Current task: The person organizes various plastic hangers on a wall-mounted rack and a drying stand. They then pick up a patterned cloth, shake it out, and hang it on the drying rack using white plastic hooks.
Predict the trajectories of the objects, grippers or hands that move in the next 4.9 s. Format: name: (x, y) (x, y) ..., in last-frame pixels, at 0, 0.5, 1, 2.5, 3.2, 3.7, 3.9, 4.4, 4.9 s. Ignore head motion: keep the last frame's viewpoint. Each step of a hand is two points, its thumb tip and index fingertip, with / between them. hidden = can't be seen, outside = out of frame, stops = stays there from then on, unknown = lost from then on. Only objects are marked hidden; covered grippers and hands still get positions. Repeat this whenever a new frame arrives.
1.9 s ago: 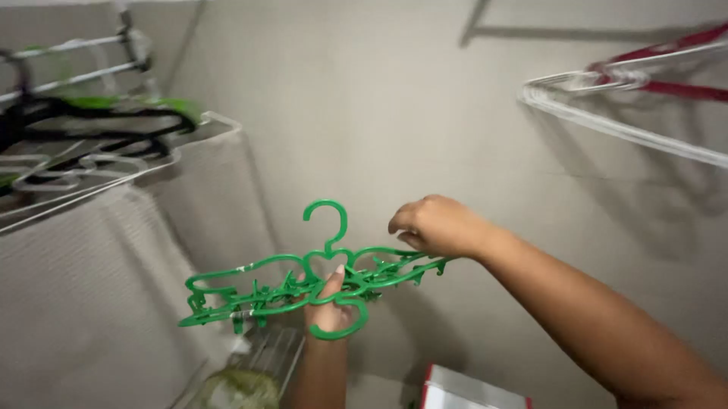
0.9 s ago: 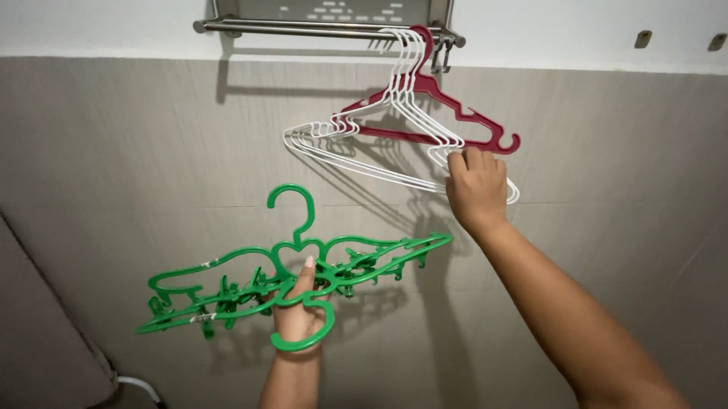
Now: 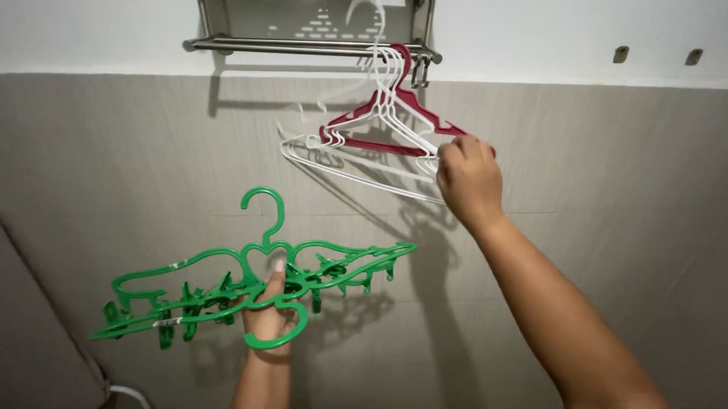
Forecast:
green clip hanger with heart: (265, 264) (221, 296) (65, 371) outside outside outside outside outside outside
green clip hanger with heart: (268, 295) (220, 332) outside outside outside outside outside outside outside
thin white hanger: (375, 119) (289, 234) (205, 242) (44, 195) outside outside outside outside outside
left hand: (278, 269)/(280, 280) (232, 297)/(236, 308) (90, 368)/(100, 375) outside outside outside outside outside outside
right hand: (445, 162)/(444, 156) (375, 230)/(374, 224) (286, 226)/(285, 219) (138, 168)/(144, 162) (48, 186)/(48, 168) (83, 195)/(85, 186) (46, 177)/(57, 173) outside outside

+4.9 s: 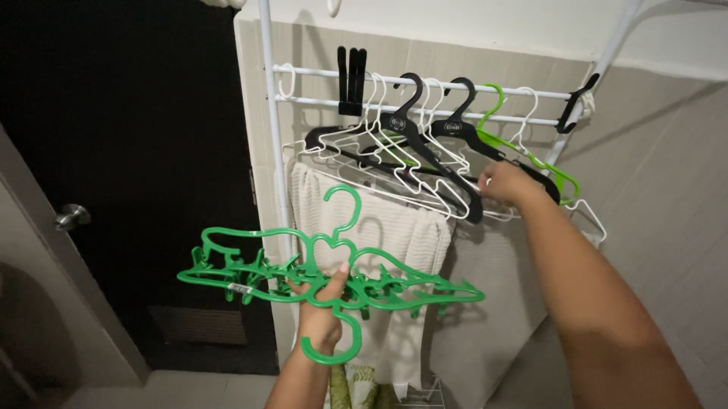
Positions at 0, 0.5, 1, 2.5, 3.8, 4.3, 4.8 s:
green clip hanger with heart: (331, 254) (336, 254) (336, 257) (274, 280) (264, 265) (268, 256) (309, 290)
green clip hanger with heart: (331, 293) (337, 286) (345, 278) (355, 145) (337, 133) stops
left hand: (343, 270)/(327, 267) (347, 267)/(310, 256) (344, 272)/(314, 254) (276, 286)/(232, 285) (266, 272)/(228, 271) (269, 268)/(231, 267) (309, 304)/(274, 289)
right hand: (484, 192)/(485, 191) (419, 284)/(410, 251) (390, 277)/(388, 283) (395, 142)/(408, 144) (377, 130)/(381, 119) (358, 158)/(364, 144) (358, 262)/(364, 235)

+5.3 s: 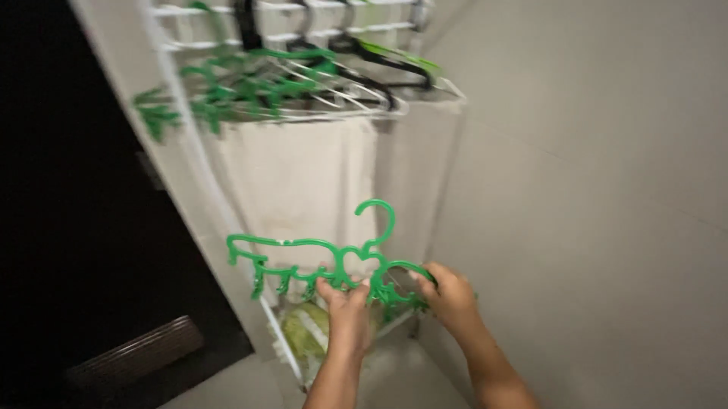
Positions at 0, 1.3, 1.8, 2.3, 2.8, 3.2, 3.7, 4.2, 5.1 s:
green clip hanger with heart: (359, 268) (548, 271) (559, 271) (568, 297) (527, 306) (486, 275) (466, 210) (470, 161) (480, 100)
bunch of white hangers: hidden outside outside outside (693, 224) (626, 175) (586, 125) (579, 91) (534, 62)
black plastic hanger: (355, 57) (355, 57) (355, 57) (355, 57) (355, 57) (355, 57) (355, 57) (355, 57) (462, 10)
left hand: (365, 282)/(325, 269) (518, 232)/(511, 226) (531, 237)/(520, 234) (540, 261)/(527, 256) (490, 278)/(471, 274) (449, 262)/(434, 266) (434, 198)/(424, 200) (444, 126)/(434, 109) (468, 70)/(464, 30)
right hand: (413, 280)/(419, 273) outside outside outside outside (657, 154)/(649, 151) (616, 105)/(609, 99) (607, 71)/(601, 66) (544, 45)/(537, 44)

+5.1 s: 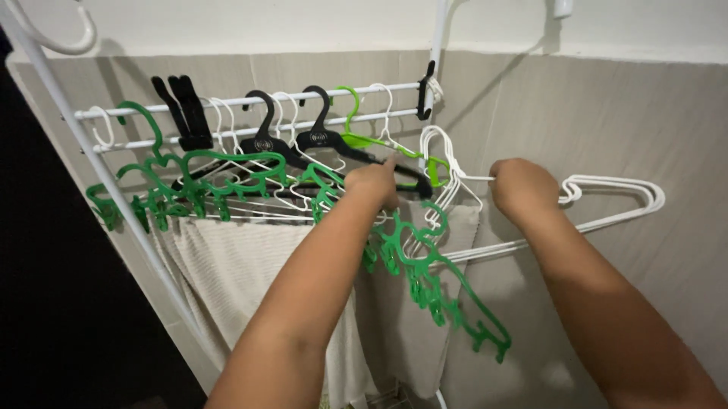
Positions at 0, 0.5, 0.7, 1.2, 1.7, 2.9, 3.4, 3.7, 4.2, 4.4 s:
green clip hanger with heart: (415, 250) (391, 267) (388, 266) (379, 261) (369, 262) (333, 391) outside outside outside outside
bunch of white hangers: (483, 210) (446, 201) (424, 182) (367, 164) (355, 170) (383, 133) stops
black plastic hanger: (328, 153) (316, 164) (316, 161) (314, 160) (310, 164) (362, 142) stops
left hand: (393, 209)/(391, 154) (381, 216)/(371, 187) (377, 214)/(371, 186) (375, 215)/(364, 183) (362, 217)/(360, 185) (325, 315)/(323, 275) (345, 396)/(343, 345) outside outside outside
right hand: (501, 184)/(492, 179) (465, 174)/(458, 169) (445, 161)/(438, 158) (384, 142)/(383, 138) (368, 150)/(366, 144) (399, 326)/(407, 306) outside outside unknown

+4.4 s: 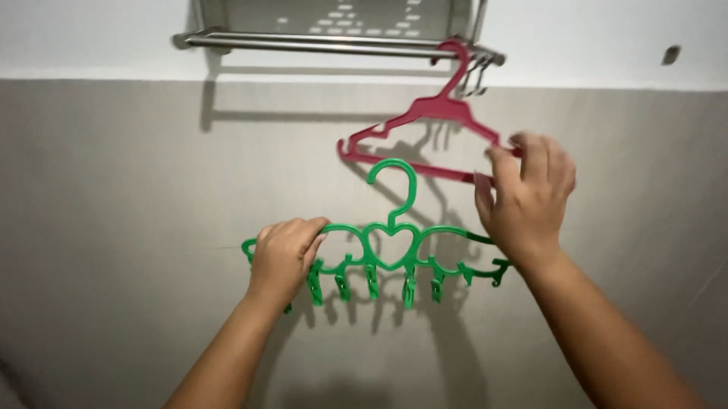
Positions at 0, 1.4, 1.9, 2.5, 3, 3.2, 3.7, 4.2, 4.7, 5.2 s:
green clip hanger with heart: (390, 247) (336, 301) (236, 346) (179, 331) (111, 280) (101, 269) (93, 287) (97, 285) stops
red plastic hanger: (441, 139) (311, 213) (208, 185) (142, 122) (27, 110) outside outside outside outside outside
left hand: (324, 237)/(324, 225) (266, 329)/(259, 313) outside/(115, 398) outside/(39, 394) (1, 360)/outside (4, 344)/outside (12, 364)/outside (20, 361)/outside (20, 357)/outside (29, 360)/(10, 346)
right hand: (485, 173)/(493, 155) (358, 201)/(360, 187) (274, 179)/(276, 173) (221, 127)/(227, 123) (125, 106)/(126, 95) (77, 102)/(84, 95) (15, 150)/(24, 142) (28, 166)/outside (12, 180)/outside (6, 183)/outside

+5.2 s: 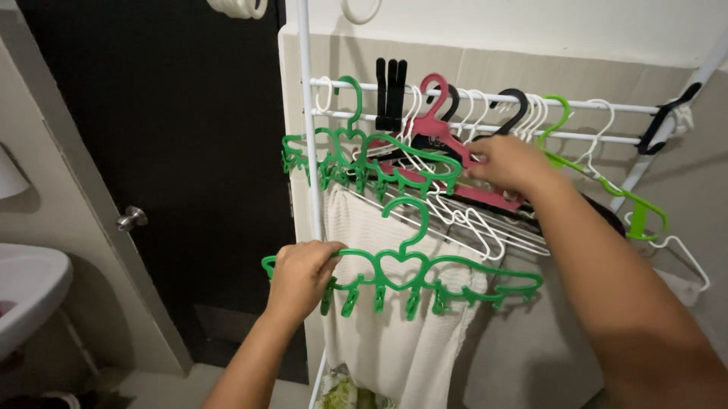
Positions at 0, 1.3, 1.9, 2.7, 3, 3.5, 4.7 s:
green clip hanger with heart: (400, 272) (376, 273) (372, 323) outside outside outside hidden
left hand: (338, 263)/(341, 250) (312, 268)/(315, 253) (317, 300)/(322, 290) (319, 374)/(326, 361) outside outside (559, 341)/(586, 327)
right hand: (466, 176)/(465, 163) (460, 170)/(445, 145) (429, 342)/(436, 328) outside outside unknown

